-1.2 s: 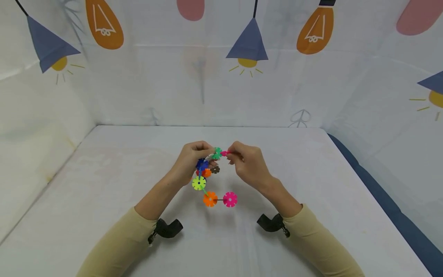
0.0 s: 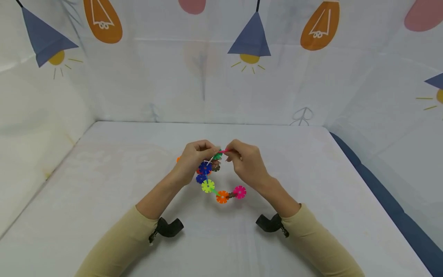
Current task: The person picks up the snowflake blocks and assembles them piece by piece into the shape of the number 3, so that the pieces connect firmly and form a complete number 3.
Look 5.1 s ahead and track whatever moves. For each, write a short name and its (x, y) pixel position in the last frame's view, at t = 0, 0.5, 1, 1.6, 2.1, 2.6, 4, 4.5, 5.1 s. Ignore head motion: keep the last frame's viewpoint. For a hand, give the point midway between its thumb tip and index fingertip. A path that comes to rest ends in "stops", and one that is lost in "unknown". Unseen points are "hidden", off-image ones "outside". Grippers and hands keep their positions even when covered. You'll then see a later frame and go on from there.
brown snowflake block: (216, 168) (216, 168) (216, 169) (220, 175) (222, 178) (224, 178) (235, 148) stops
right hand: (228, 153) (224, 162) (220, 174) (223, 181) (224, 180) (225, 179) (236, 149) (235, 149) (232, 150)

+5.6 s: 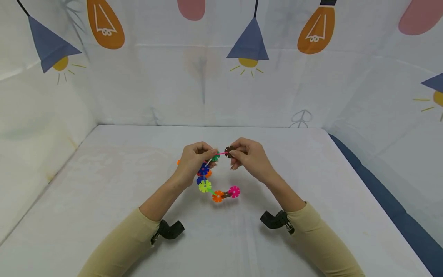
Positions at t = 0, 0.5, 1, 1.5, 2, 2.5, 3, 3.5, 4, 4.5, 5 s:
multicolored snowflake block chain: (204, 168) (204, 168) (203, 162) (199, 159) (196, 159) (198, 163) (201, 167) stops
pink snowflake block: (222, 154) (223, 151) (223, 149) (221, 149) (220, 153) (223, 158) (225, 164) stops
brown snowflake block: (229, 152) (230, 150) (231, 149) (228, 150) (228, 155) (230, 162) (232, 168) (235, 165) (234, 169) stops
orange snowflake block: (208, 174) (208, 174) (208, 174) (208, 174) (208, 174) (208, 174) (209, 177) (215, 184) (221, 187) (224, 189) (227, 191)
left hand: (216, 153) (216, 151) (215, 150) (211, 148) (210, 149) (213, 154) (216, 160) stops
right hand: (229, 152) (231, 150) (232, 150) (231, 153) (222, 166) (211, 182) (210, 181) (214, 189) (220, 191) (221, 191) (225, 193)

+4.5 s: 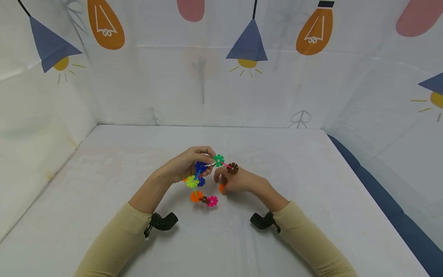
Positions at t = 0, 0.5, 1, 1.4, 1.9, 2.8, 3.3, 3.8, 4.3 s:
multicolored snowflake block chain: (200, 167) (200, 167) (201, 167) (200, 167) (200, 168) (208, 156) (217, 136) (217, 131) (208, 137)
pink snowflake block: (226, 165) (225, 165) (226, 166) (225, 166) (225, 167) (230, 162) (235, 151) (232, 150) (223, 156)
brown snowflake block: (233, 168) (232, 169) (233, 169) (231, 169) (232, 171) (235, 168) (236, 159) (232, 157) (222, 164)
orange snowflake block: (222, 188) (225, 190) (226, 191) (226, 183) (227, 164) (232, 160) (237, 150) (235, 150) (226, 155)
left hand: (213, 162) (213, 162) (214, 162) (213, 162) (214, 163) (211, 150) (204, 139) (223, 153) (219, 151)
right hand: (220, 191) (224, 193) (227, 195) (228, 184) (227, 161) (229, 157) (236, 145) (235, 143) (226, 150)

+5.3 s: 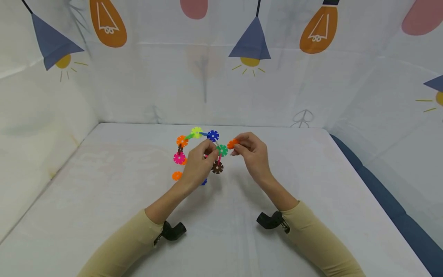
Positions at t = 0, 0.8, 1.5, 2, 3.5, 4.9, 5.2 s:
pink snowflake block: (219, 158) (219, 159) (217, 161) (218, 161) (215, 157) (214, 154) (211, 154)
brown snowflake block: (217, 167) (216, 168) (214, 170) (214, 170) (211, 164) (210, 162) (209, 161)
blue snowflake block: (204, 182) (204, 182) (204, 182) (204, 182) (200, 182) (216, 181) (219, 171)
left hand: (217, 153) (218, 154) (217, 155) (217, 154) (215, 147) (214, 146) (212, 144)
right hand: (235, 143) (234, 146) (231, 149) (231, 150) (206, 190) (218, 181) (220, 172)

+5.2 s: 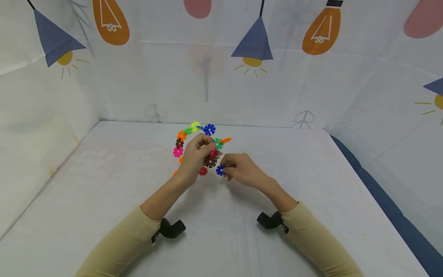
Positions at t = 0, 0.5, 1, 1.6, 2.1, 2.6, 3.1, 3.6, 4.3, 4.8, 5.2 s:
blue snowflake block: (221, 170) (228, 156) (240, 142) (240, 143) (238, 145) (236, 145) (233, 139) (234, 140) stops
red snowflake block: (203, 171) (203, 171) (203, 171) (203, 171) (203, 171) (203, 171) (203, 171) (203, 171) (205, 172) (219, 181) (226, 180)
right hand: (221, 171) (229, 156) (241, 142) (241, 143) (238, 144) (236, 143) (234, 145) (215, 174) (209, 187) (217, 184) (224, 186)

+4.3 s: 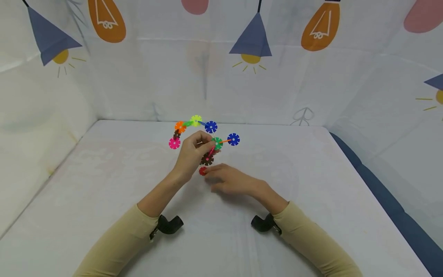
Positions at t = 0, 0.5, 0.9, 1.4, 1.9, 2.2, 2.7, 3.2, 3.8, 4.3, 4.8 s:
multicolored snowflake block chain: (211, 127) (211, 128) (212, 128) (211, 127) (209, 126) (207, 125) (211, 131) (215, 141) (205, 154) stops
pink snowflake block: (212, 152) (213, 153) (212, 152) (212, 152) (211, 150) (210, 150) (219, 154) (230, 159) (224, 172) (222, 175) (221, 176)
brown snowflake block: (208, 159) (208, 160) (208, 159) (208, 159) (207, 158) (206, 157) (217, 162) (231, 166) (227, 179) (226, 182) (225, 184)
orange snowflake block: (225, 142) (226, 142) (226, 142) (226, 141) (224, 139) (223, 138) (229, 141) (234, 145) (223, 156) (220, 159) (218, 158)
blue snowflake block: (233, 139) (234, 141) (234, 140) (233, 139) (232, 137) (231, 135) (235, 136) (238, 137) (226, 147) (221, 148) (221, 150)
red snowflake block: (204, 171) (217, 179) (224, 179) (232, 176) (237, 154) (241, 143) (241, 141) (243, 141) (232, 149) (227, 151) (233, 143)
left hand: (213, 143) (214, 144) (214, 144) (213, 142) (212, 141) (212, 141) (219, 147) (224, 160) (220, 148) (220, 154) (218, 154)
right hand: (207, 186) (216, 183) (223, 184) (232, 176) (239, 155) (242, 143) (241, 141) (244, 139) (233, 148) (228, 151) (231, 144)

